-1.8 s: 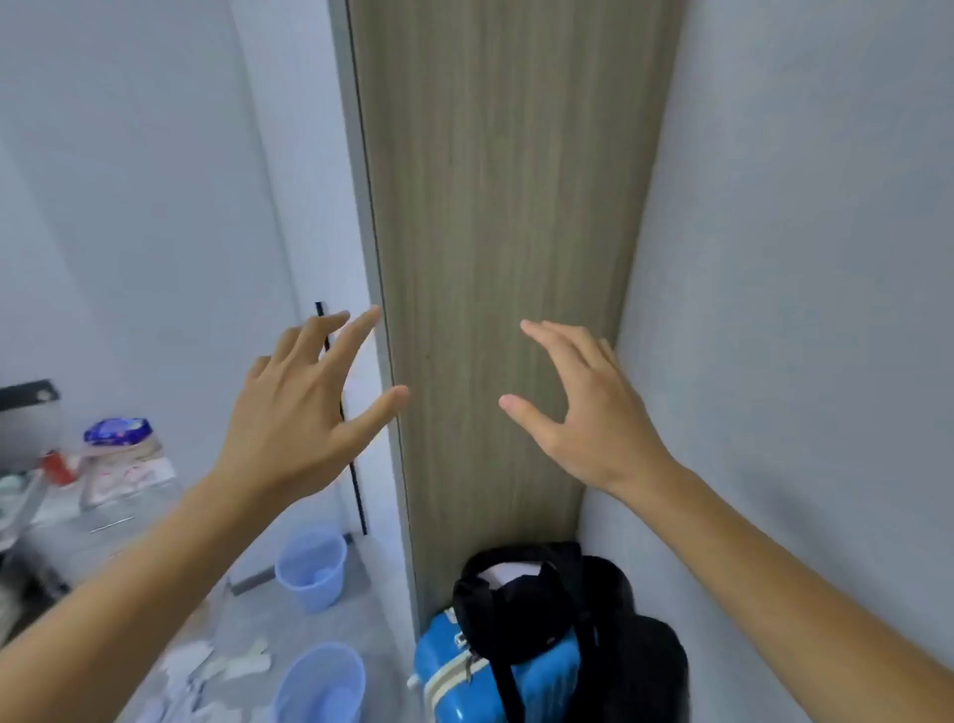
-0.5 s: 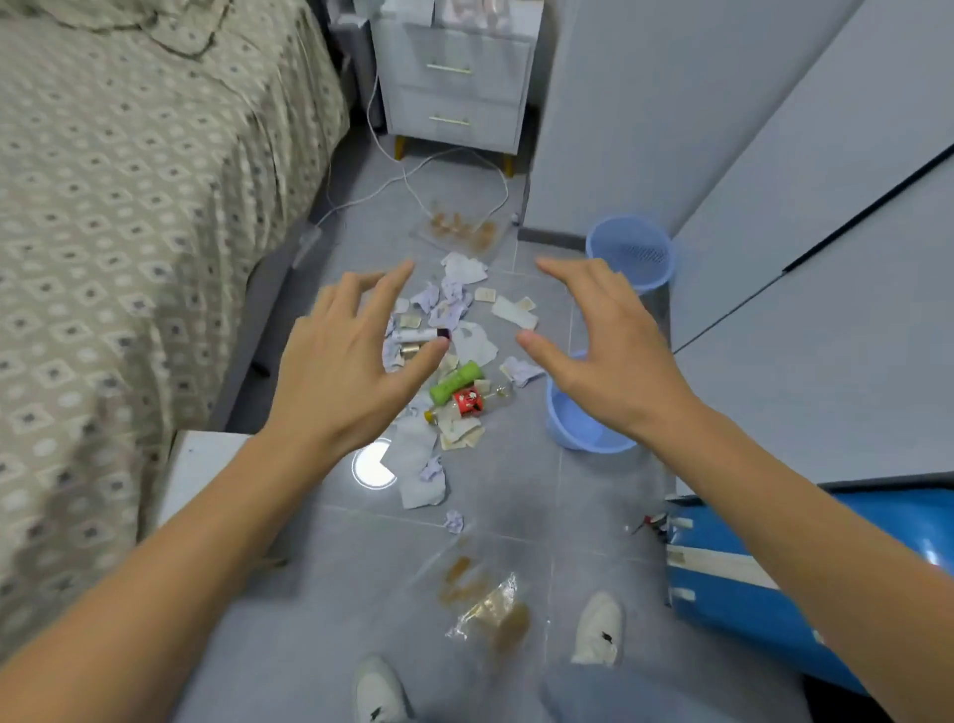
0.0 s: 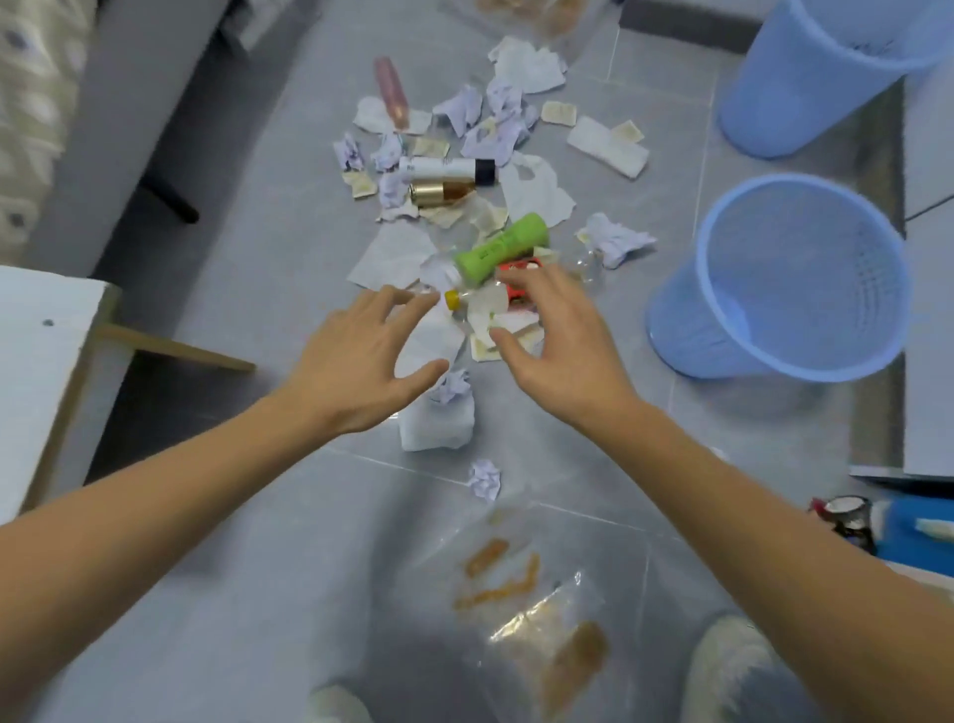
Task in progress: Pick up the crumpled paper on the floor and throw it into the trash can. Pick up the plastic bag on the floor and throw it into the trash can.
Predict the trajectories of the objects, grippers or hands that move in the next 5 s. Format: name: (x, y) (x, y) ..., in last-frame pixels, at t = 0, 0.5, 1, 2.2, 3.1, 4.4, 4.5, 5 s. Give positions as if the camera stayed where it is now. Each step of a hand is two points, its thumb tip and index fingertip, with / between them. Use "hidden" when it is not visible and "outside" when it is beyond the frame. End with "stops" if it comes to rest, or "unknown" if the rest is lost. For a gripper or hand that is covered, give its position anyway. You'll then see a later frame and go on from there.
small crumpled paper ball: (484, 479) (472, 474) (538, 383) (703, 392) hidden hidden hidden hidden
small crumpled paper ball: (450, 386) (455, 398) (494, 362) hidden hidden hidden hidden hidden
stained clear plastic bag: (522, 614) (522, 614) (522, 614) (522, 614) (498, 605) (576, 451) (561, 486) (557, 480)
left hand: (441, 356)/(432, 293) (443, 408)/(467, 380) (484, 370)/(494, 352) (631, 398)/(630, 367) (482, 546)/(488, 511) (507, 432)/(529, 426) (496, 422)/(522, 428) (582, 430)/(598, 381)
right hand: (499, 329)/(503, 281) (470, 491)/(483, 469) (535, 396)/(549, 381) (685, 375)/(694, 358) (588, 598)/(590, 565) (669, 494)/(658, 475) (679, 491)/(657, 487) (597, 487)/(592, 464)

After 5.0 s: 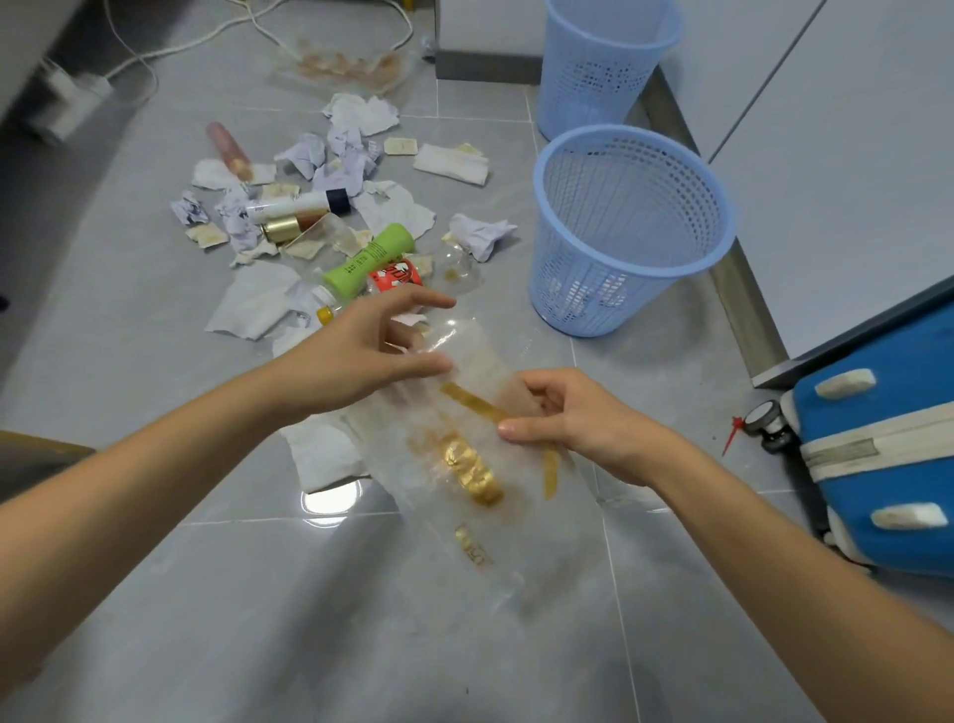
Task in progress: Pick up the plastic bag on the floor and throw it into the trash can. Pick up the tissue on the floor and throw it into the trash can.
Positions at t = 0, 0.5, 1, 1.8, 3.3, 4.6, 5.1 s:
stained clear plastic bag: (470, 455) (471, 379) (493, 402) (626, 182) (596, 219) (621, 194) (621, 194)
white tissue piece: (325, 452) (325, 452) (325, 452) (325, 452) (325, 452) (376, 425) (354, 366)
white tissue sheet: (294, 341) (294, 341) (294, 341) (294, 341) hidden (316, 375) (294, 359)
left hand: (455, 356)/(460, 306) (418, 370)/(418, 360) (434, 350)/(454, 337) (591, 138)/(606, 91) (572, 147)/(573, 128) (305, 409)/(315, 394) (270, 375)/(266, 368)
right hand: (501, 431)/(494, 415) (529, 375)/(518, 359) (601, 369)/(555, 367) (692, 148)/(692, 123) (608, 153)/(601, 157) (383, 446)/(380, 415) (368, 374)/(368, 360)

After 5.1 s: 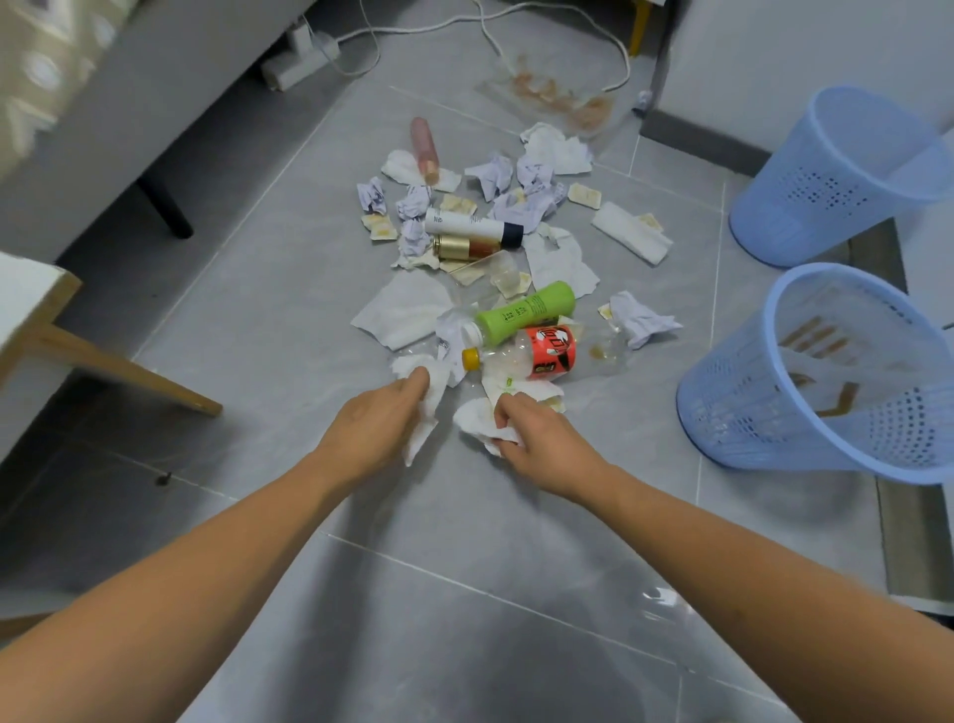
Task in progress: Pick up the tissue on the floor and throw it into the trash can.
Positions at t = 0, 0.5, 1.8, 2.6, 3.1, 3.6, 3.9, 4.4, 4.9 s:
white tissue piece: (483, 422) (779, 297) (859, 374) hidden hidden hidden hidden hidden hidden
white tissue sheet: (425, 388) (809, 206) hidden hidden hidden hidden hidden hidden hidden
green-stained tissue: (525, 391) (525, 391) (525, 391) (525, 391) (501, 390) (520, 385) (534, 379) (511, 399) (635, 323)
crumpled white paper: (455, 337) (455, 337) (455, 337) (455, 337) (462, 358) (444, 370) (445, 367) (432, 386) (587, 297)
left hand: (408, 409)/(409, 402) (679, 291)/(688, 292) (822, 283)/(809, 287) (441, 387)/(439, 366) (474, 362)/(454, 336) (422, 367)/(411, 371) (446, 382)/(421, 349) (384, 453)/(410, 418) (559, 316)/(555, 308)
right hand: (499, 442)/(505, 430) (794, 329)/(813, 309) (928, 309)/(885, 291) (513, 428)/(510, 385) (536, 407)/(521, 394) (538, 396)/(532, 393) (549, 395)/(545, 393) (527, 404)/(522, 404) (654, 338)/(659, 341)

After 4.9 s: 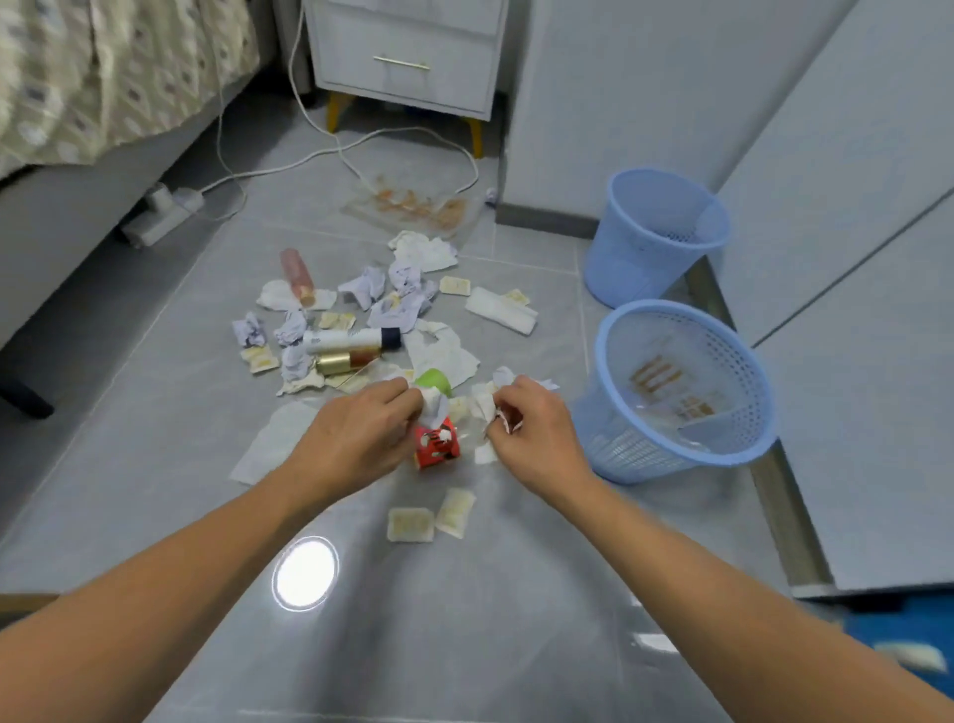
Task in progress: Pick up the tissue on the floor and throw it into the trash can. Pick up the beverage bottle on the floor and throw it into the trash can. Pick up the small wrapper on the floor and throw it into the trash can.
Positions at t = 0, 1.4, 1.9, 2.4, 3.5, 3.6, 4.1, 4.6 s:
green-stained tissue: (487, 411) (697, 347) stops
crumpled white paper: (431, 405) hidden hidden (638, 381) hidden hidden hidden hidden
green bottle with white cap: (432, 383) (432, 383) (406, 410) (391, 383) (675, 124) (669, 150) (644, 239) (638, 205)
clear bottle with red label: (437, 443) (437, 443) (416, 436) (463, 407) (740, 130) (717, 161) (666, 242) (628, 225)
left hand: (412, 428)/(404, 423) (379, 435)/(371, 443) (375, 454)/(355, 427) (386, 365)/(375, 348) (696, 77)/(686, 57) (685, 116)/(676, 99) (655, 218)/(642, 206) (527, 198)/(521, 195)
right hand: (501, 426)/(503, 429) (467, 412)/(459, 404) (418, 486)/(394, 442) (486, 421)/(464, 394) (781, 106)/(782, 103) (753, 143)/(755, 141) (682, 231)/(688, 228) (608, 204)/(603, 196)

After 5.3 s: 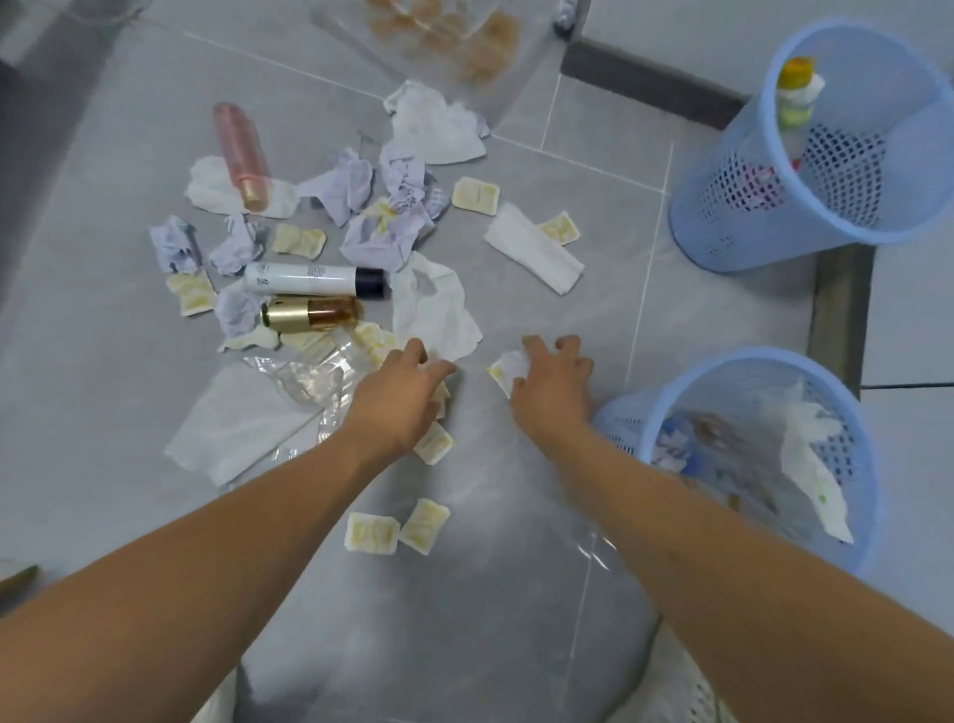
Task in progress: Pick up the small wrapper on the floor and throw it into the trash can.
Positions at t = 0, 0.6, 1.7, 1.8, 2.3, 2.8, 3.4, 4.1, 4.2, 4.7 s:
crumpled lavender-white paper: (514, 368) (521, 373) (849, 528) hidden hidden hidden hidden hidden hidden hidden
small yellowish wrapper: (441, 398) (477, 389) hidden hidden hidden hidden hidden hidden hidden hidden
small yellowish wrapper: (371, 534) (371, 534) hidden hidden (376, 536) (410, 524) (726, 489) hidden hidden hidden
small yellowish wrapper: (425, 526) (425, 526) (425, 526) (425, 526) (420, 525) (460, 530) (779, 494) hidden hidden hidden
left hand: (434, 401)/(450, 366) (485, 401)/(478, 390) (654, 479)/(644, 432) (547, 485)/(546, 438) (361, 555)/(362, 518) (400, 543)/(396, 535) (791, 531)/(771, 472) outside/(49, 530) outside/(27, 517) (337, 458)/(363, 420)
right hand: (527, 380)/(527, 343) (517, 384)/(523, 363) (828, 513)/(829, 490) (685, 541)/(680, 522) (407, 556)/(414, 511) (463, 548)/(458, 543) (814, 533)/(824, 482) (353, 526)/(355, 498) (328, 521)/(332, 501) (401, 444)/(420, 412)

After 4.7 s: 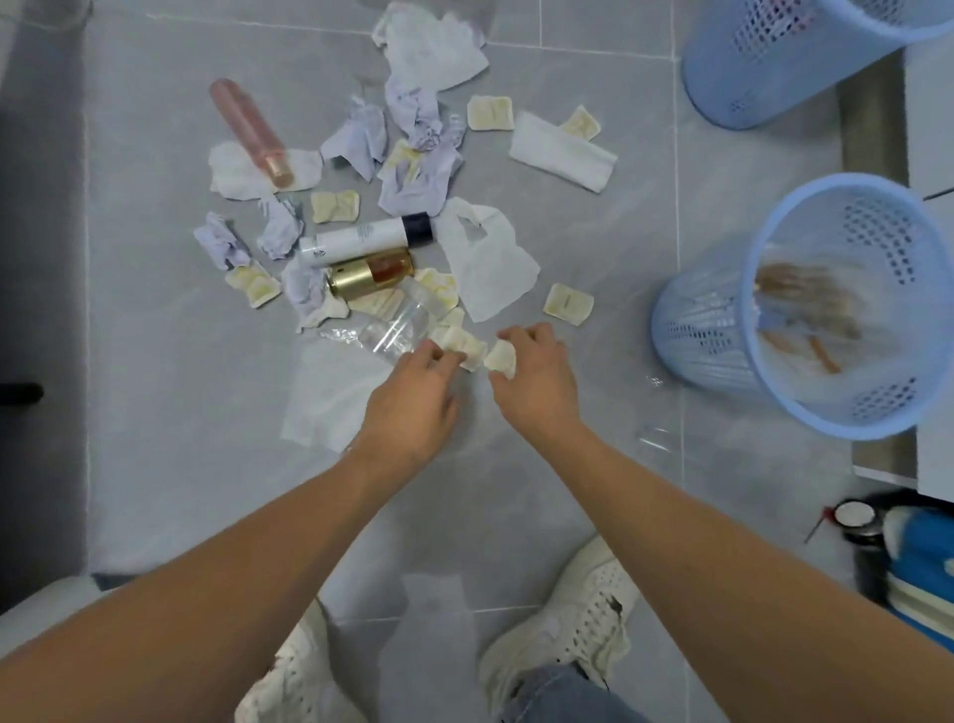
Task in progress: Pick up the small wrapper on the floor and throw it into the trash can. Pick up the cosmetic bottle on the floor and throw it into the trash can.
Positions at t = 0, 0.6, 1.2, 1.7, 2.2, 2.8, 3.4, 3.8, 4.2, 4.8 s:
small yellowish wrapper: (464, 347) (539, 350) outside hidden hidden hidden hidden hidden hidden hidden
small yellowish wrapper: (501, 358) (568, 387) hidden hidden hidden hidden hidden hidden hidden hidden
torn white tissue with hole: (486, 256) (486, 256) (486, 256) (486, 256) (495, 267) (558, 251) (754, 294) (723, 297) (723, 297) hidden
small yellowish wrapper: (568, 304) (568, 304) (568, 304) (568, 304) (558, 300) (598, 301) (855, 317) hidden hidden hidden
left hand: (450, 393)/(461, 354) (539, 357)/(536, 352) (943, 281)/(894, 257) (519, 276)/(516, 264) (506, 283)/(506, 236) (584, 219)/(592, 232) (828, 289)/(834, 286) (855, 314)/(847, 291) (514, 170)/(521, 156) (345, 224)/(356, 210)
right hand: (498, 370)/(504, 337) (582, 391)/(590, 382) (947, 367)/outside (606, 349)/(599, 327) (556, 309)/(565, 287) (611, 301)/(618, 291) (885, 316)/(904, 309) (884, 360)/(904, 330) (668, 301)/(667, 275) (434, 326)/(441, 298)

